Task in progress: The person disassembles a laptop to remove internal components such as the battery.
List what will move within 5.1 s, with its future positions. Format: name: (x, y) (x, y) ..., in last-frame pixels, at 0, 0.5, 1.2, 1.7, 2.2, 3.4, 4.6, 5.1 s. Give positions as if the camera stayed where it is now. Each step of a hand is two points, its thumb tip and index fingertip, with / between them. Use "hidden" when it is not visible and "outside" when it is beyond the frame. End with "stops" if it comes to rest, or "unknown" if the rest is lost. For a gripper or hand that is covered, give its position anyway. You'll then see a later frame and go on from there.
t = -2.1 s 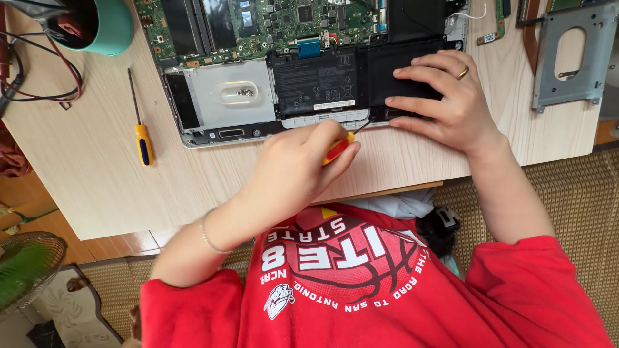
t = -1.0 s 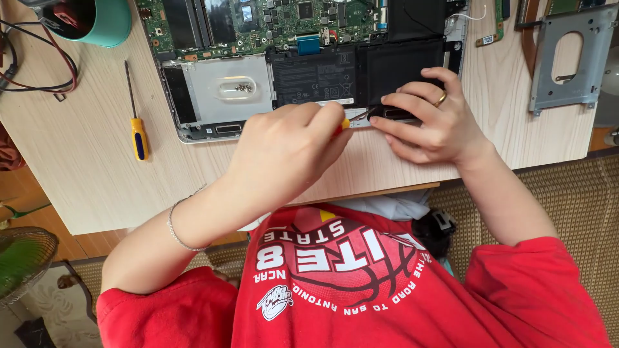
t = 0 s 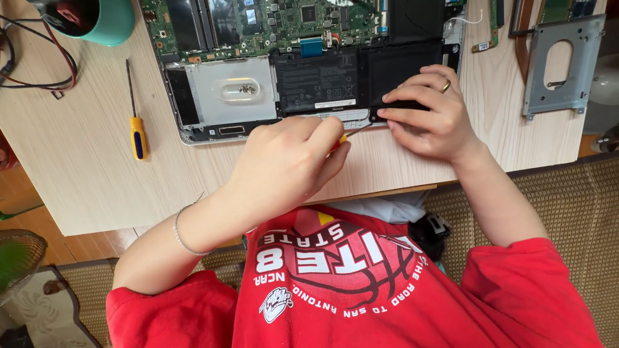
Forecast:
yellow and red screwdriver: (342, 139) (361, 126) hidden hidden hidden hidden hidden hidden
left hand: (346, 146)/(324, 142) (354, 138)/(337, 139) (402, 166)/(391, 151) (392, 148)/(383, 138) (394, 150)/(387, 136) (398, 117)/(394, 107) (397, 124)/(389, 121) (400, 122)/(396, 120)
right hand: (392, 121)/(385, 115) (390, 123)/(384, 117) (383, 123)/(385, 110) (390, 123)/(391, 113) (389, 123)/(393, 105) (397, 101)/(395, 79) (390, 101)/(382, 79) (390, 106)/(388, 82)

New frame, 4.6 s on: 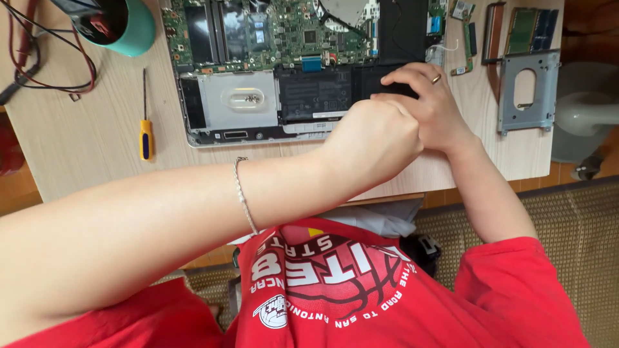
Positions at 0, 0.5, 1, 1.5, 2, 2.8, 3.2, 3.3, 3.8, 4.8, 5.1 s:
yellow and red screwdriver: hidden hidden hidden hidden hidden (174, 137) (188, 139) (187, 136) (200, 137) (385, 163) (398, 149)
left hand: (391, 140)/(384, 138) (393, 138)/(389, 137) (396, 169)/(386, 159) (401, 142)/(397, 141) (359, 155)/(353, 149) (196, 139)/(191, 129) (203, 143)/(193, 135) (204, 141)/(192, 133) (214, 142)/(208, 143) (375, 171)/(369, 157) (385, 155)/(376, 148)
right hand: (385, 121)/(377, 101) (384, 125)/(382, 104) (384, 129)/(372, 110) (383, 127)/(384, 101) (381, 132)/(374, 108) (427, 124)/(441, 95) (444, 123)/(468, 89) (444, 123)/(465, 90) (436, 119)/(450, 91) (428, 119)/(433, 96) (425, 117)/(428, 93)

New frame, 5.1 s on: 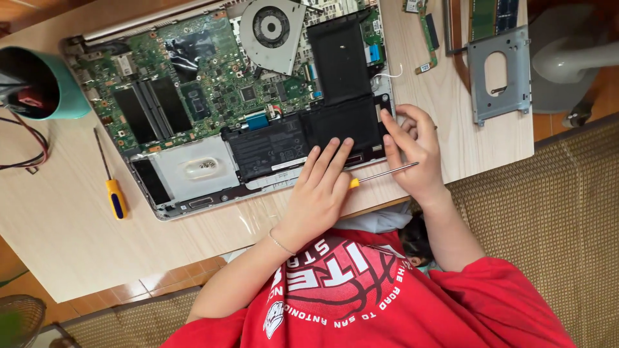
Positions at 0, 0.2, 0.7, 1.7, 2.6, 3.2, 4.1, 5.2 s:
yellow and red screwdriver: (360, 181) (359, 179) (307, 85) (132, 214) (129, 200) stops
yellow and blue screwdriver: (110, 181) (110, 181) (110, 181) (110, 181) (130, 188) (61, 217) (322, 118) (318, 113)
left hand: (351, 184)/(341, 178) (348, 184)/(340, 177) (324, 97)/(310, 109) (149, 206)/(139, 210) (135, 193)/(125, 190) (69, 220)/(59, 212) (332, 112)/(343, 84) (324, 111)/(328, 91)
right hand: (386, 135)/(384, 112) (387, 132)/(383, 111) (378, 127)/(380, 111) (401, 125)/(398, 114) (372, 174)/(393, 120) (402, 119)/(396, 106) (382, 97)/(374, 88) (374, 98)/(374, 89)

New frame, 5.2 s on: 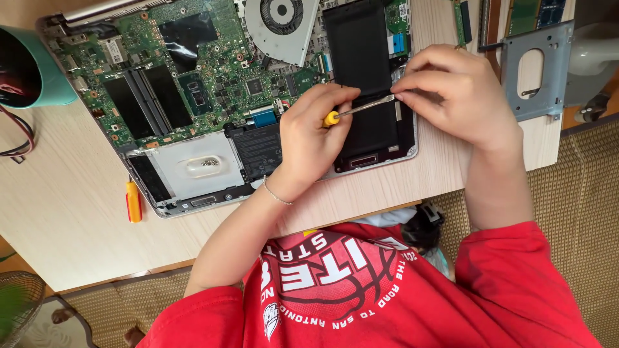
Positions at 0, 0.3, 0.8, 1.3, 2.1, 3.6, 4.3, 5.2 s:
yellow and blue screwdriver: (340, 114) (339, 115) (348, 106) (348, 101) (344, 92) (337, 137) (303, 140) (359, 156)
left hand: (346, 110)/(353, 91) (345, 108)/(352, 92) (350, 110)/(356, 93) (355, 102)/(351, 66) (354, 95)/(349, 64) (330, 168)/(335, 136) (309, 158)/(300, 138) (367, 151)/(359, 134)
right hand: (399, 96)/(401, 87) (405, 106)/(397, 93) (402, 108)/(389, 91) (403, 108)/(387, 92) (395, 120)/(374, 93) (389, 96)/(378, 86) (389, 116)/(371, 94) (391, 112)/(373, 95)

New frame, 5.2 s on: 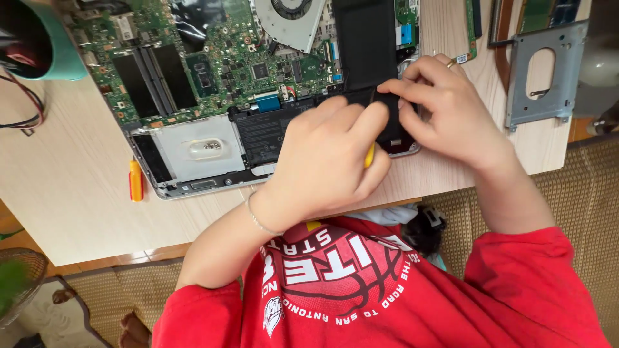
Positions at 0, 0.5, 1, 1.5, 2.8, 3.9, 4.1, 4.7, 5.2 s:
yellow and blue screwdriver: (370, 145) (346, 120) (334, 133) (337, 129) (310, 135) (297, 135) (301, 135) (286, 143) (319, 112)
thin black antenna wire: (375, 90) (375, 81) (373, 84) (372, 84) (364, 89) (355, 90) (352, 91) stops
left hand: (379, 142)/(372, 124) (349, 137)/(340, 120) (340, 143)/(327, 128) (345, 141)/(331, 127) (313, 143)/(299, 132) (304, 142)/(288, 133) (306, 142)/(290, 133) (292, 146)/(274, 138) (322, 116)/(328, 87)
right hand: (403, 107)/(385, 89) (385, 85)/(382, 70) (383, 88)/(383, 76) (382, 89)/(383, 77) (370, 93)/(375, 82) (378, 102)/(368, 94) (381, 104)/(364, 95) (379, 102)/(363, 92) (381, 101)/(362, 98)

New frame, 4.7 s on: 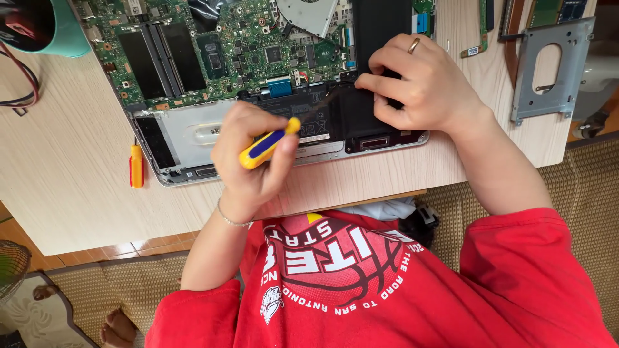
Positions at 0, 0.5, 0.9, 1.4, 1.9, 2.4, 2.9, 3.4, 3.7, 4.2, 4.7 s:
yellow and blue screwdriver: (288, 129) (321, 101) (316, 93) (330, 82) (334, 69) (330, 61) (319, 84) (306, 148) (318, 144) (321, 140) (331, 128)
thin black antenna wire: (352, 81) (352, 84) (354, 83) hidden hidden hidden (359, 67) (348, 62) (350, 62) (355, 58) (355, 50)
left hand: (294, 132)/(276, 123) (323, 106)/(332, 76) (326, 97)/(332, 70) (345, 85)/(351, 65) (348, 72)/(353, 59) (347, 69)/(350, 50) (342, 67)/(334, 42) (310, 153)/(302, 143) (323, 147)/(315, 137) (325, 144)/(321, 137) (333, 133)/(328, 124)
right hand: (381, 94)/(366, 83) (383, 93)/(364, 89) (386, 94)/(366, 90) (389, 93)/(368, 88) (388, 90)/(368, 85) (389, 89)/(365, 84) (372, 71)/(372, 61) (357, 70)/(359, 54) (359, 67)/(364, 59) (362, 64)/(367, 55) (364, 58)/(367, 49)

